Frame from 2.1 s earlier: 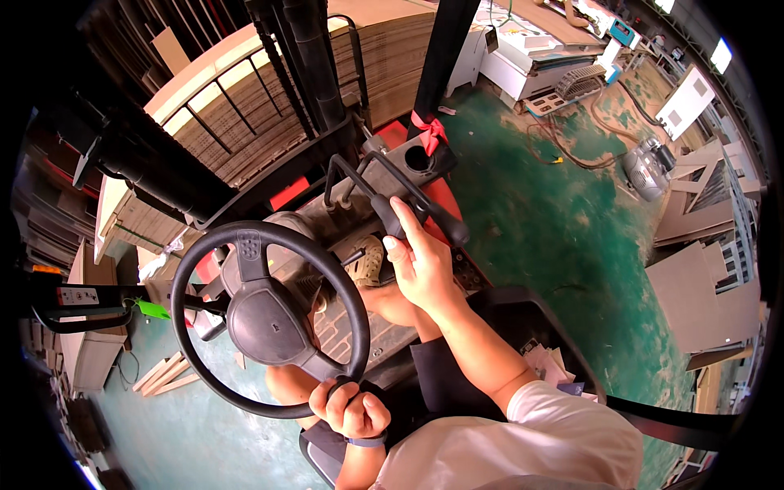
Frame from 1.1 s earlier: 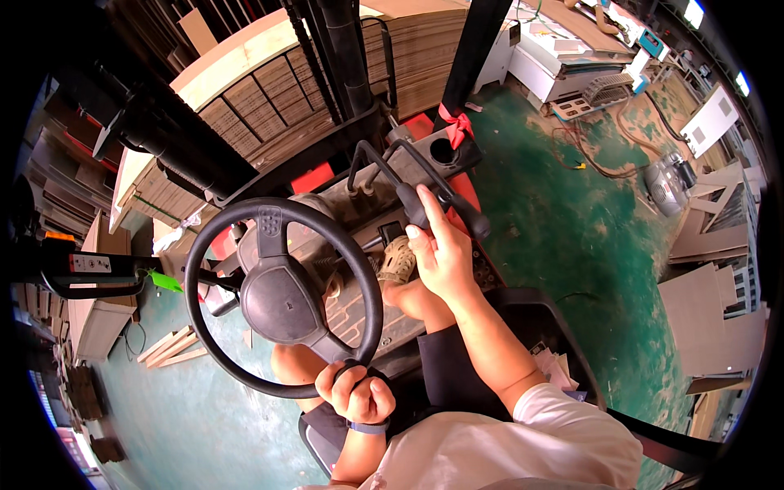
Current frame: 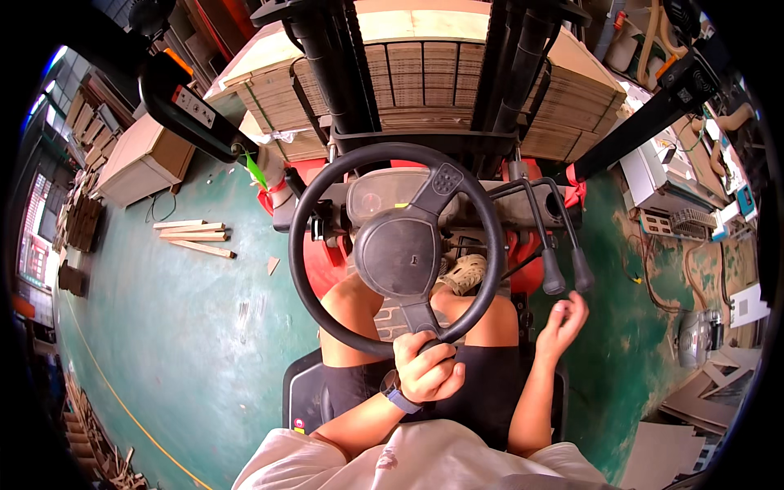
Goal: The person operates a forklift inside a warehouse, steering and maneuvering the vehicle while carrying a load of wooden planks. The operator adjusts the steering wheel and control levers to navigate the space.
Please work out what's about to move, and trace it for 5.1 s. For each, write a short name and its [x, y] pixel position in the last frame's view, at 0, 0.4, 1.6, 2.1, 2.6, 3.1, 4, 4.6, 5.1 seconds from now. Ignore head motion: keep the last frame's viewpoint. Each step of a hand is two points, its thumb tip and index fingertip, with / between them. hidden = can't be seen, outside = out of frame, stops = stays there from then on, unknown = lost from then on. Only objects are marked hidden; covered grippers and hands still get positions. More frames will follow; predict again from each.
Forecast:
black steering wheel: [397, 251] [397, 250] [394, 252] [393, 254] [388, 251] [406, 258] [419, 244] [412, 239] [401, 214]
black-knobbed lift lever: [552, 272] [552, 272] [540, 295] [548, 268] [543, 268] [545, 275] [562, 283] [580, 289] [589, 278]
left hand: [459, 360]/[454, 363] [460, 358]/[454, 361] [457, 366]/[448, 370] [364, 346]/[353, 355] [411, 140]/[391, 117] [474, 162]/[445, 159] [465, 143]/[457, 150] [467, 132]/[459, 135] [428, 97]/[422, 97]
right hand: [558, 304]/[570, 292] [577, 287]/[593, 272] [527, 312]/[531, 304] [537, 292]/[540, 278] [529, 292]/[534, 277] [534, 294]/[536, 282] [555, 302]/[553, 292] [571, 310]/[570, 297] [584, 299]/[581, 285]

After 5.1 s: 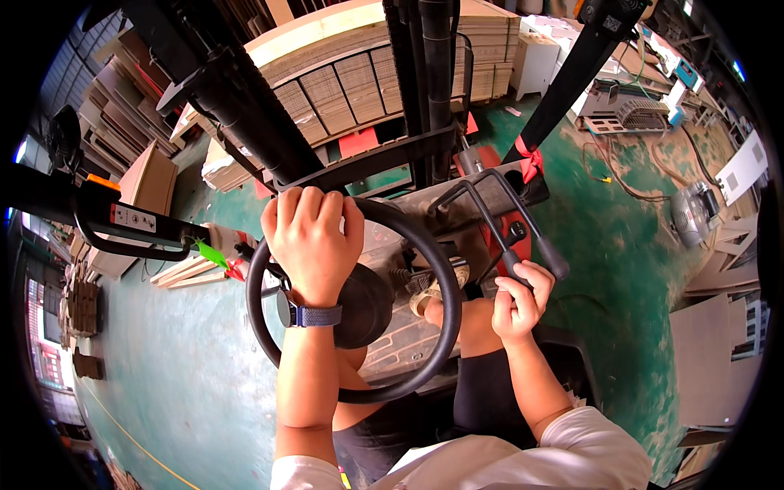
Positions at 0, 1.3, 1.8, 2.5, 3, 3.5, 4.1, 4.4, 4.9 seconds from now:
black steering wheel: [353, 299] [323, 281] [262, 253] [268, 206] [267, 216] [256, 220] [251, 196] [245, 187] [215, 180]
black-knobbed lift lever: [513, 265] [500, 240] [410, 166] [429, 139] [425, 123] [411, 112] [415, 117] [413, 109] [455, 120]
left hand: [342, 198]/[338, 202] [259, 208]/[251, 207] [200, 253]/[201, 263] [189, 234]/[191, 236] [168, 232]/[172, 233] [157, 237]/[162, 241] [175, 251]/[179, 252] [184, 273]/[176, 262] [262, 298]/[261, 284]
right hand: [507, 286]/[500, 281] [494, 269]/[485, 257] [390, 198]/[386, 189] [420, 159]/[410, 151] [421, 147]/[412, 143] [410, 142]/[398, 136] [408, 145]/[394, 129] [407, 136]/[394, 121] [443, 184]/[443, 165]

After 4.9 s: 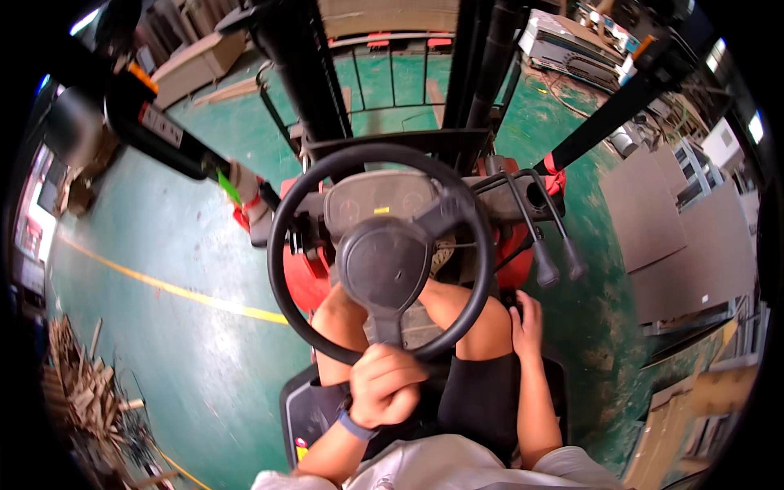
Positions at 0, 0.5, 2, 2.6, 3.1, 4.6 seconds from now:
black steering wheel: [382, 257] [386, 246] [368, 250] [373, 247] [375, 246] [363, 143]
black-knobbed lift lever: [545, 263] hidden [520, 275] [527, 247] [530, 248] [492, 135]
left hand: [408, 378]/[421, 372] [525, 278]/[518, 272] [375, 347]/[380, 347] [489, 303]/[499, 294] [413, 350]/[424, 342] [325, 76]/[318, 87]
right hand: [517, 307]/[522, 292] [493, 239]/[494, 228] [499, 304]/[500, 295] [506, 275]/[506, 263] [508, 274]/[508, 263] [482, 156]/[480, 145]

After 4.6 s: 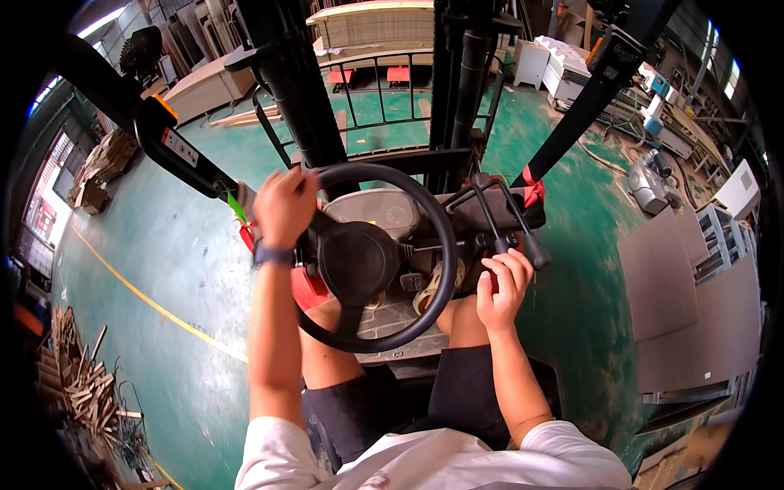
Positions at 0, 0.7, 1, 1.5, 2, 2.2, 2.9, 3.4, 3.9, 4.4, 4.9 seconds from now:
black steering wheel: [358, 260] [357, 147] [360, 125] [362, 98] [363, 81] [363, 76] [364, 68] [362, 64] [360, 63] [358, 54] [363, 35]
black-knobbed lift lever: [502, 249] [463, 140] [454, 108] [443, 78] [435, 66] [433, 67] [430, 59] [423, 50] [417, 41] [411, 37] [407, 30]
left hand: [318, 179]/[311, 191] [413, 94]/[404, 101] [348, 71]/[341, 78] [350, 56]/[344, 62] [397, 44]/[391, 49] [407, 47]/[402, 51] [404, 39]/[399, 43] [352, 32]/[348, 37] [337, 33]/[334, 38] [341, 25]/[337, 30] [393, 19]/[390, 21]
right hand: [487, 275]/[486, 262] [462, 160]/[458, 152] [455, 121]/[452, 111] [445, 89]/[441, 78] [438, 78]/[434, 70] [437, 78]/[433, 71] [434, 69]/[430, 63] [425, 60]/[421, 52] [418, 51]/[414, 44] [411, 48]/[409, 42] [407, 39]/[406, 35]

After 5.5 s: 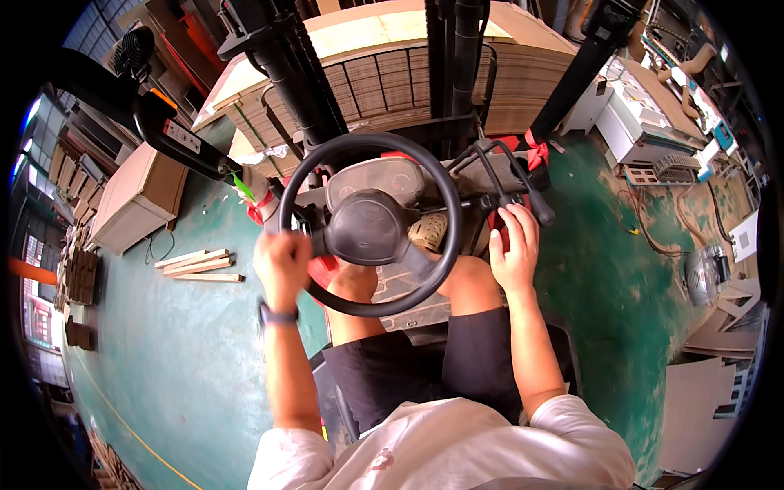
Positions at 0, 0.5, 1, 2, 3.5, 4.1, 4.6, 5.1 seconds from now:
black steering wheel: [369, 225] [371, 212] [364, 208] [348, 208] [365, 205] [366, 207] [364, 205] [364, 201]
black-knobbed lift lever: [506, 205] [507, 195] [504, 194] [504, 194] [501, 150] [506, 163] [508, 168] [514, 222]
black-knobbed tilt lever: [540, 207] [540, 207] [540, 207] [540, 207] [537, 177] [545, 190] [543, 183] [542, 176]
thin black direction lever: hidden [466, 196] [459, 207] [448, 184] stops
left hand: [305, 236]/[300, 247] [367, 289]/[363, 296] [350, 285]/[351, 289] [317, 270]/[314, 278] [324, 269]/[322, 273] [313, 268]/[314, 272] [301, 258]/[304, 265] [316, 266]/[318, 271]
right hand: [497, 232]/[502, 210] [504, 228]/[512, 206] [463, 210]/[471, 207] [486, 259]/[484, 250] [505, 164]/[520, 149] [509, 181]/[525, 165] [508, 188]/[525, 173] [511, 252]/[525, 232]

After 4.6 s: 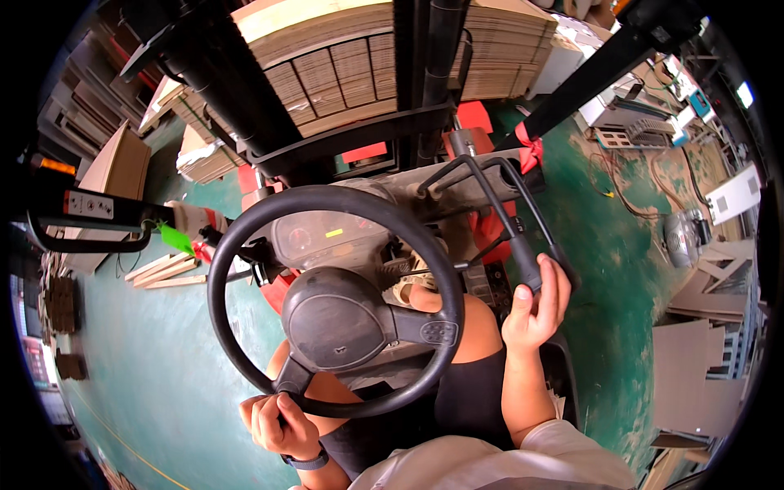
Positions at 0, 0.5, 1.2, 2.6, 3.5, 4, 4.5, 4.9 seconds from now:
black-knobbed lift lever: [526, 262] [521, 313] [517, 317] [516, 320] [518, 313] [529, 260] [529, 244] [530, 242]
left hand: [278, 394]/[284, 400] [297, 399]/[302, 407] [300, 395]/[303, 403] [300, 395]/[303, 405] [298, 395]/[303, 403] stops
right hand: [522, 285]/[543, 259] [513, 343]/[531, 320] [504, 346]/[524, 321] [501, 349]/[525, 323] [506, 333]/[527, 316] [520, 280]/[542, 255] [521, 259]/[543, 231] [523, 260]/[546, 231]

